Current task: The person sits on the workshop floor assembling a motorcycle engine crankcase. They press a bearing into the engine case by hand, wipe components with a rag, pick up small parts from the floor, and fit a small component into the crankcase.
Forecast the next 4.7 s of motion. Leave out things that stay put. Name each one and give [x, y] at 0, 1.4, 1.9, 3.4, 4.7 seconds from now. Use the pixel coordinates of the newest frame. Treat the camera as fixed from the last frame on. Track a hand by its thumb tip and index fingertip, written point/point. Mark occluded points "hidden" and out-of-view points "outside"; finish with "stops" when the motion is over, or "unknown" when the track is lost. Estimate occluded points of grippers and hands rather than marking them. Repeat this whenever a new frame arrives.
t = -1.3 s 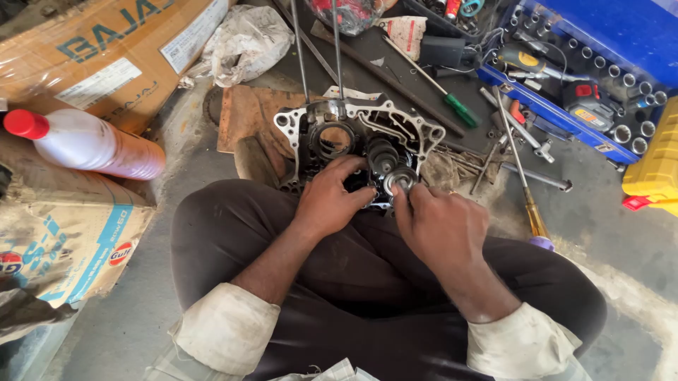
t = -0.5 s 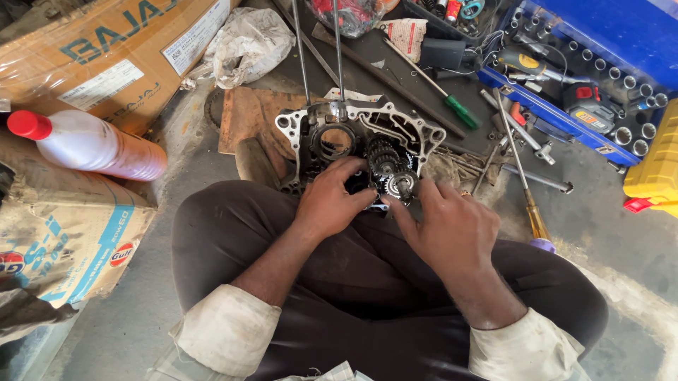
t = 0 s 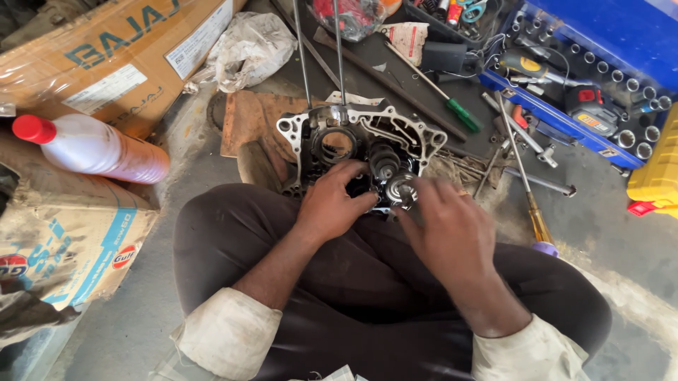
right hand: [396, 208]/[415, 190] [395, 191]/[417, 210] [394, 195]/[416, 207] [388, 200]/[420, 212] [390, 200]/[416, 203]

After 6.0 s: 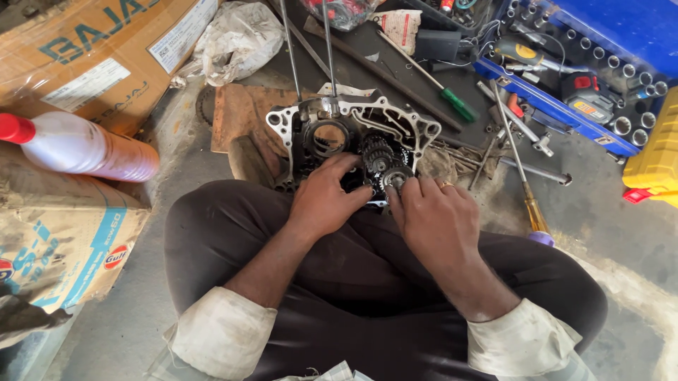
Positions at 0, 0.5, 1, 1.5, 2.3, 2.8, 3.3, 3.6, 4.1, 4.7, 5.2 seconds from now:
left hand: [367, 189]/[357, 157] [366, 190]/[356, 156] [366, 189]/[355, 157] [367, 189]/[357, 157] [367, 189]/[357, 155] [367, 190]/[356, 156] [364, 198]/[354, 161] [366, 206]/[357, 162] [370, 211]/[354, 158] stops
right hand: [389, 191]/[412, 203] [386, 190]/[410, 201] [387, 192]/[411, 200] [389, 188]/[410, 203] [386, 195]/[417, 210] [388, 188]/[413, 206] [387, 195]/[409, 204] [389, 209]/[415, 181] [398, 208]/[398, 192] [389, 202]/[407, 202] [389, 197]/[414, 209]

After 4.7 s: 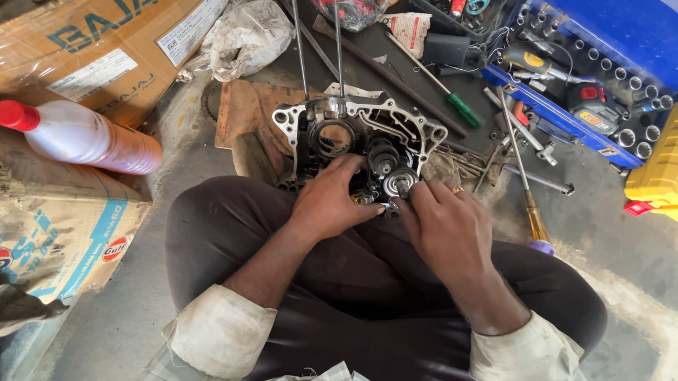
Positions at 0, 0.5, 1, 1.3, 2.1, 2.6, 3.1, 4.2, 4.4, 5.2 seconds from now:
steel gear shaft with bearing: [400, 183] [402, 184] [401, 184] [402, 183] [396, 180] [394, 182] [400, 180] [386, 178] [389, 180] [398, 182]
left hand: [380, 211]/[361, 155] [382, 211]/[362, 156] [382, 211]/[360, 155] [382, 210]/[362, 155] [382, 205]/[359, 151] [385, 203]/[363, 158] [383, 210]/[366, 160] [357, 147]/[341, 133] [381, 82]/[367, 73] [431, 116]/[419, 94]
right hand: [397, 202]/[416, 203] [397, 197]/[422, 210] [404, 207]/[417, 199] [399, 196]/[423, 209] [400, 192]/[425, 205] [396, 190]/[419, 203] [406, 181]/[423, 206] [390, 196]/[404, 181] [394, 200]/[408, 182] [388, 201]/[416, 189]

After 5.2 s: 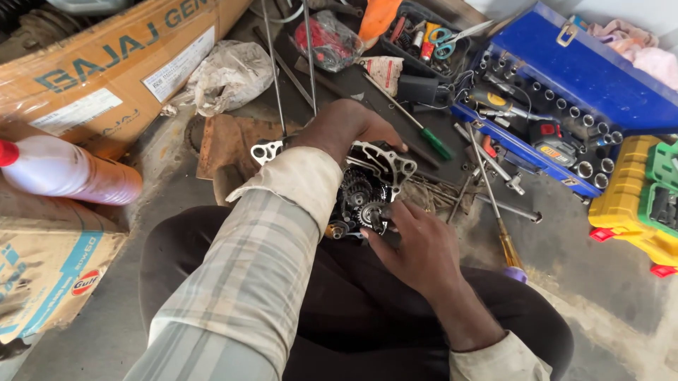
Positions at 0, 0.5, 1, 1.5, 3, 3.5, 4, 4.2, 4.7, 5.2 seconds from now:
left hand: [405, 153]/[395, 132] [413, 154]/[391, 155] [411, 153]/[390, 152] [410, 152]/[392, 141] [408, 153]/[391, 149] [410, 153]/[393, 151] [408, 154]/[390, 142] stops
right hand: [365, 233]/[391, 221] [367, 231]/[393, 222] [344, 211]/[369, 176] [350, 211]/[369, 177] [360, 234]/[396, 240] [367, 229]/[392, 234] [369, 226]/[391, 240] [374, 231]/[393, 228] [375, 235]/[388, 229] [362, 234]/[395, 248]

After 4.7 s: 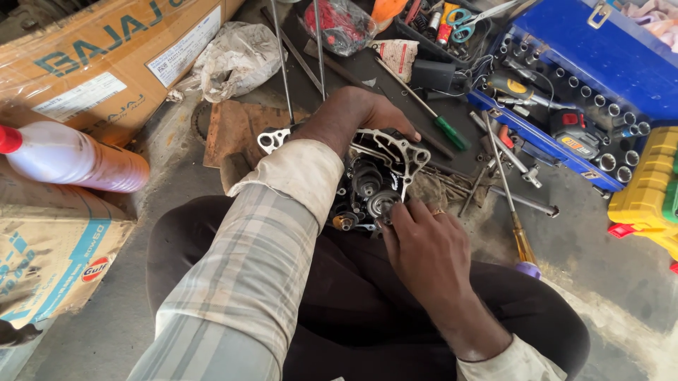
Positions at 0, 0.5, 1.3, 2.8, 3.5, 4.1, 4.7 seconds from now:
right hand: [384, 225]/[397, 220] [370, 225]/[404, 239] [372, 223]/[407, 221] [378, 218]/[398, 224] [377, 217]/[400, 222] [373, 229]/[395, 210] [379, 223]/[397, 223]

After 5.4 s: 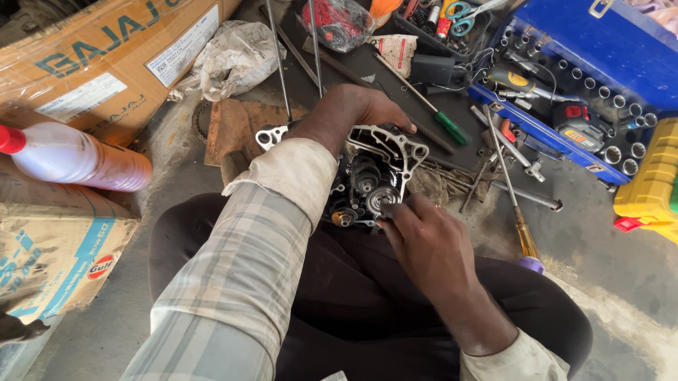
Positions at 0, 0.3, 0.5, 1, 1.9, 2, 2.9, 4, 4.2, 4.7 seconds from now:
steel gear shaft with bearing: [383, 201] [381, 200] [380, 201] [381, 201] [381, 200] [384, 200] [404, 209] [396, 213] stops
dirty grey-brown rag: [427, 184] [427, 184] [427, 184] [427, 184] [427, 184] [427, 184] [437, 195] [464, 285] [452, 261] [493, 282]
left hand: [414, 130]/[394, 129] [413, 131]/[394, 129] [413, 131]/[395, 127] [412, 131]/[395, 126] [411, 127]/[398, 118] [413, 114]/[388, 105] [416, 216]/[390, 225] [469, 316]/[463, 250] [445, 276]/[450, 245] [500, 259]/[494, 270]
right hand: [383, 224]/[393, 218] [376, 209]/[401, 226] [372, 210]/[402, 229] [372, 210]/[400, 240] [377, 206]/[398, 228] [382, 205]/[402, 230] [444, 192]/[463, 172] [461, 273]/[449, 265] [481, 244]/[465, 248] [507, 270]/[479, 237]

